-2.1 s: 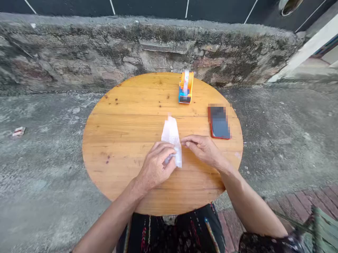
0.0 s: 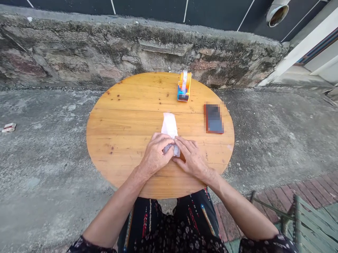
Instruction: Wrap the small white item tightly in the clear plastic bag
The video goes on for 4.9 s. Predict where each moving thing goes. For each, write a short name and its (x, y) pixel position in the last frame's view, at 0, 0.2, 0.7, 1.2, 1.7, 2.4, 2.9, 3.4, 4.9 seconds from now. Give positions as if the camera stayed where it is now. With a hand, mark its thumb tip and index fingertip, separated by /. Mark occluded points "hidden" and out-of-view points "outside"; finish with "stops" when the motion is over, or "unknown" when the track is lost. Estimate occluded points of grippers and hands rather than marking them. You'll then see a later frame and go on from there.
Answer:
clear plastic bag with small white item: (170, 134) (170, 134) (170, 138) (169, 144) (169, 144) (168, 144) (167, 142) (167, 141) (167, 138)
left hand: (169, 147)/(176, 144) (169, 146)/(175, 143) (169, 148)/(174, 148) (165, 142)/(169, 140) (169, 136)/(167, 140) (163, 138)/(161, 142) (165, 158)/(167, 143) (168, 154)/(171, 143) (167, 143)/(168, 135)
right hand: (175, 157)/(172, 140) (175, 152)/(171, 140) (174, 156)/(170, 146) (174, 157)/(169, 146) (174, 158)/(171, 150) (174, 155)/(171, 149) (172, 153)/(170, 147) (172, 152)/(170, 145) (168, 145)/(166, 138)

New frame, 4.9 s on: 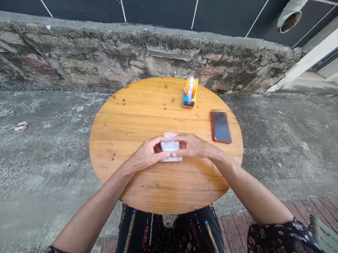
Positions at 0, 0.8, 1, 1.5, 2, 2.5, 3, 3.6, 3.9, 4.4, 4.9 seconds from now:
clear plastic bag with small white item: (171, 147) (173, 156) (173, 156) (173, 154) (172, 153) (172, 151) (173, 149) stops
left hand: (171, 153)/(172, 143) (170, 165)/(176, 153) (170, 165)/(175, 153) (170, 165)/(175, 153) (171, 166)/(175, 154) (171, 161)/(175, 149) (171, 147)/(172, 144) (172, 150)/(175, 147) (171, 150)/(174, 147) stops
right hand: (172, 155)/(169, 146) (168, 141)/(167, 146) (168, 141)/(167, 146) (171, 138)/(168, 142) (174, 133)/(167, 133) (180, 140)/(175, 142) (176, 150)/(172, 144) (175, 145)/(172, 146) (179, 137)/(175, 138) (176, 139)/(174, 141) (178, 135)/(176, 137)

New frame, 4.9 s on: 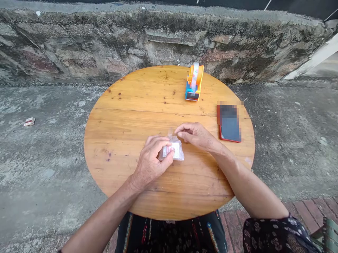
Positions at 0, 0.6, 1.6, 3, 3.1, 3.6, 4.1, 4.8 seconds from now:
right hand: (178, 134)/(176, 137) (169, 130)/(176, 132) (173, 131)/(174, 135) (176, 135)/(177, 141) (176, 136)/(177, 142) (176, 140)/(173, 148) (174, 145)/(177, 151) (175, 146)/(175, 150)

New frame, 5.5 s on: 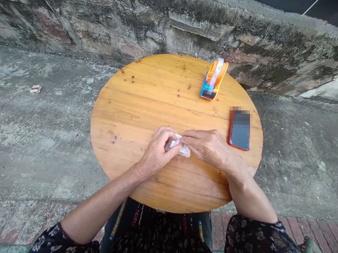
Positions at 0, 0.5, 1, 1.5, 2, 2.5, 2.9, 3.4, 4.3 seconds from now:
left hand: (179, 145)/(177, 141) (180, 145)/(178, 140) (179, 145)/(176, 142) (179, 145)/(176, 142) (178, 144)/(175, 143) (174, 154)/(175, 127) (175, 150)/(175, 126) (174, 150)/(176, 128) (174, 151)/(177, 134)
right hand: (184, 143)/(181, 146) (187, 143)/(181, 146) (191, 140)/(182, 140) (189, 141)/(182, 145) (193, 137)/(185, 133) (183, 158)/(184, 125) (185, 150)/(186, 123) (185, 151)/(186, 124) (186, 151)/(182, 136)

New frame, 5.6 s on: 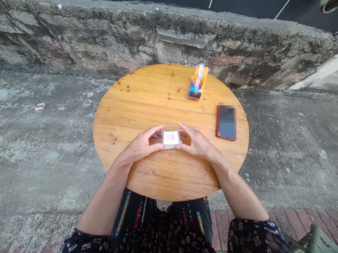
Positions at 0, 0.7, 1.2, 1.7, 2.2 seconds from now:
left hand: (162, 146)/(164, 126) (166, 148)/(168, 130) (166, 147)/(170, 132) (168, 150)/(170, 131) (167, 149)/(169, 129)
right hand: (178, 146)/(175, 122) (174, 150)/(171, 130) (173, 150)/(172, 134) (179, 150)/(178, 126) (176, 152)/(174, 127)

